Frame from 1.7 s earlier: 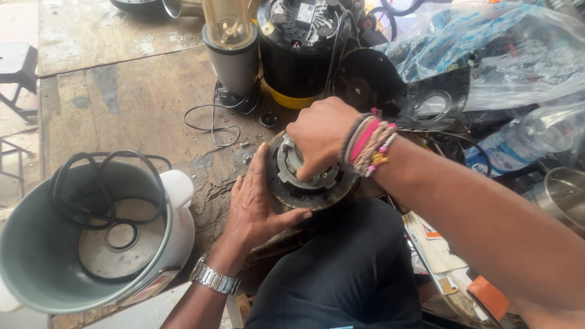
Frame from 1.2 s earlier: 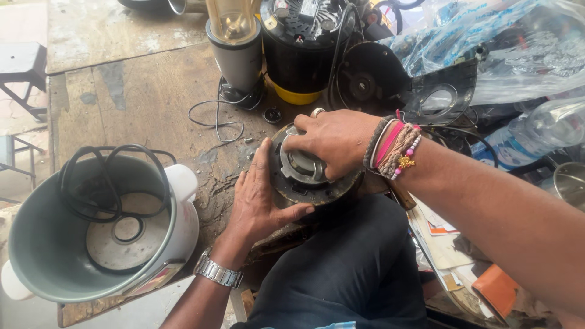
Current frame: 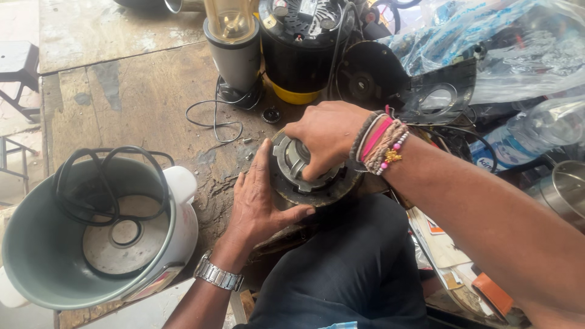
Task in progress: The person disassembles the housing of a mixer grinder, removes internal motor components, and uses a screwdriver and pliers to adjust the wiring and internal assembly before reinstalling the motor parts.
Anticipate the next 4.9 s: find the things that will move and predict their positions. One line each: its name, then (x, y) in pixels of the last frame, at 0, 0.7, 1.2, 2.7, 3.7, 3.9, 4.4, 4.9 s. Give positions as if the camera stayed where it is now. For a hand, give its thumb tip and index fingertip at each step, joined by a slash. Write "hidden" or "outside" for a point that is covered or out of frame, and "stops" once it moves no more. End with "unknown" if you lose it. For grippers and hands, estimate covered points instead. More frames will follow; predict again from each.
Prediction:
metal electric motor with wires: (300, 162) (308, 168) (306, 158) (301, 159) (317, 158) stops
left hand: (311, 216)/(264, 141) (312, 217)/(264, 141) (314, 216)/(265, 141) (313, 216)/(264, 141) (304, 199)/(269, 140) (297, 185)/(270, 138) (303, 186)/(274, 135) (269, 196)/(228, 160)
right hand: (313, 175)/(297, 141) (327, 168)/(284, 155) (326, 173)/(303, 138) (318, 175)/(288, 147) (334, 169)/(318, 119) (353, 165)/(354, 141) (344, 172)/(356, 136) (407, 142)/(410, 123)

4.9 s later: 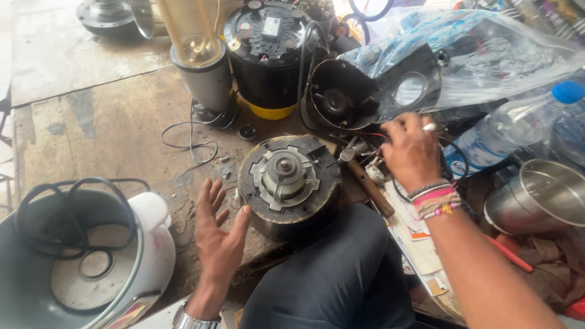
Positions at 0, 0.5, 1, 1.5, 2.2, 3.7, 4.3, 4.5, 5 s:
black mixer top cover with round opening: (367, 94) (367, 94) (364, 80) (352, 37) (305, 163) (299, 174) (294, 171) (296, 171) (293, 175)
left hand: (249, 208)/(206, 176) (243, 203)/(209, 173) (222, 205)/(199, 183) (193, 114)/(233, 111) (278, 203)/(243, 126) (262, 160)/(246, 125) (259, 157)/(251, 135) (261, 159)/(257, 135) (256, 164)/(252, 142)
right hand: (386, 145)/(386, 126) (433, 89)/(437, 51) (415, 42)/(421, 44) (506, 8)/(509, 6) (361, 162)/(352, 123) (329, 146)/(325, 131) (327, 154)/(328, 132) (327, 154)/(329, 133) (314, 148)/(312, 128)

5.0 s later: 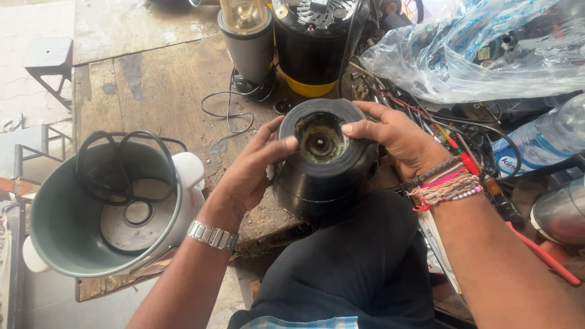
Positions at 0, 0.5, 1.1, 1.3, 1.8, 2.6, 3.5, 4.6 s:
black round mixer base housing: (317, 207) (317, 207) (317, 207) (317, 207) (317, 207) (317, 207) (311, 165) (297, 112)
black mixer top cover with round opening: (325, 151) (324, 149) (321, 152) (321, 150) (321, 156) (309, 163) (372, 133) (346, 141)
left hand: (289, 137)/(284, 118) (290, 131)/(284, 119) (289, 135)/(288, 119) (287, 133)/(288, 118) (289, 134)/(290, 116) (246, 179)/(256, 190) (286, 149)/(291, 149) (330, 81)/(327, 78)
right hand: (349, 126)/(346, 108) (345, 118)/(338, 103) (336, 127)/(339, 103) (335, 125)/(338, 104) (337, 127)/(341, 105) (313, 167)/(304, 110) (404, 173)/(387, 67) (333, 182)/(357, 117)

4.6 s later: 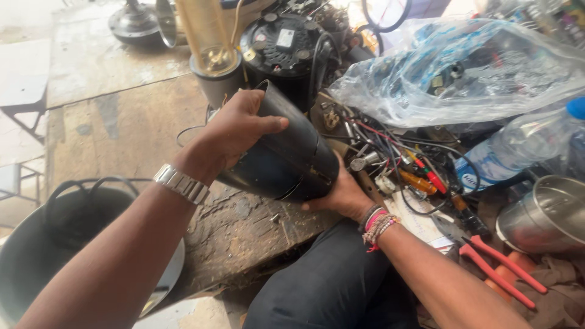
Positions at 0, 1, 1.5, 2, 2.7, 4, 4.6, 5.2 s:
metal electric motor with wires: hidden (315, 166) (307, 157) (307, 155) (309, 162) stops
black round mixer base housing: (265, 146) (315, 157) (307, 150) (304, 148) (306, 154) stops
red-handled pliers: (481, 254) (481, 254) (481, 254) (481, 254) (481, 254) (481, 254) (474, 245) (459, 243)
left hand: (290, 120)/(288, 117) (360, 214)/(355, 206) (257, 146)/(262, 135) (262, 153)/(278, 147) (265, 155)/(276, 140) (270, 223)/(262, 213) (261, 238)/(267, 224) (309, 253)/(311, 257)
right hand: (305, 209)/(325, 145) (384, 187)/(378, 177) (356, 121)/(343, 126) (350, 116)/(339, 117) (346, 131)/(342, 119) (414, 184)/(418, 174) (476, 279)/(493, 252) (501, 253)/(504, 269)

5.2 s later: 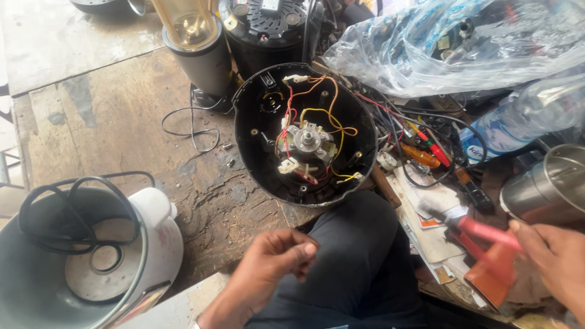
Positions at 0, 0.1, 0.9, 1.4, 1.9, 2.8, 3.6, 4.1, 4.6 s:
red-handled pliers: (471, 227) (453, 246) (376, 279) (416, 276) (470, 218) (438, 219) (484, 173) (370, 166) (334, 155)
small metal screw: hidden hidden hidden hidden hidden (335, 220) (394, 178) (319, 179) hidden
left hand: (312, 246)/(314, 249) (320, 253)/(323, 253) (358, 228)/(366, 230) (379, 257)/(372, 242) (303, 210)/(314, 197) (319, 209)/(315, 167) (335, 185)/(353, 179) (272, 135)/(279, 130) (264, 128)/(277, 118)
right hand: (509, 228)/(510, 242) (505, 245)/(508, 254) (422, 282)/(437, 181) (456, 255)/(428, 201) outside outside outside (414, 162)/(437, 114) (368, 152)/(348, 127)

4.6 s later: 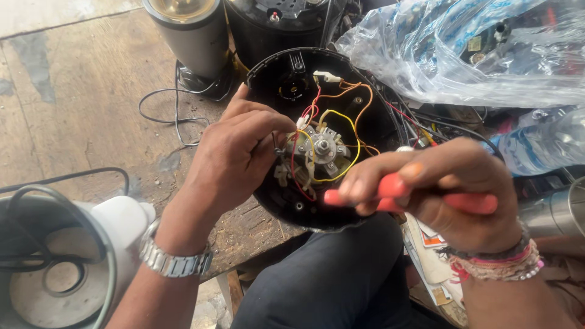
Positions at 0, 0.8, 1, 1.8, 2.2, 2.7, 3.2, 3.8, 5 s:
metal electric motor with wires: (319, 150) (317, 143) (317, 143) (320, 146) (320, 148) (321, 146) (331, 148) (326, 148) (311, 144)
red-handled pliers: (375, 196) (363, 194) (366, 188) (367, 197) (373, 187) (580, 219) (459, 229) (483, 249) hidden
screwdriver with black and amber handle: (476, 202) (476, 202) (476, 202) (476, 202) (476, 202) (476, 202) (476, 202) (569, 196) (426, 202)
right hand: (424, 203)/(408, 173) (400, 200)/(383, 170) (401, 195)/(389, 164) (402, 204)/(385, 177) (404, 197)/(417, 139) (516, 206)/(520, 175) (468, 212)/(474, 200) (537, 227)/(569, 205) (418, 210)/(456, 159)

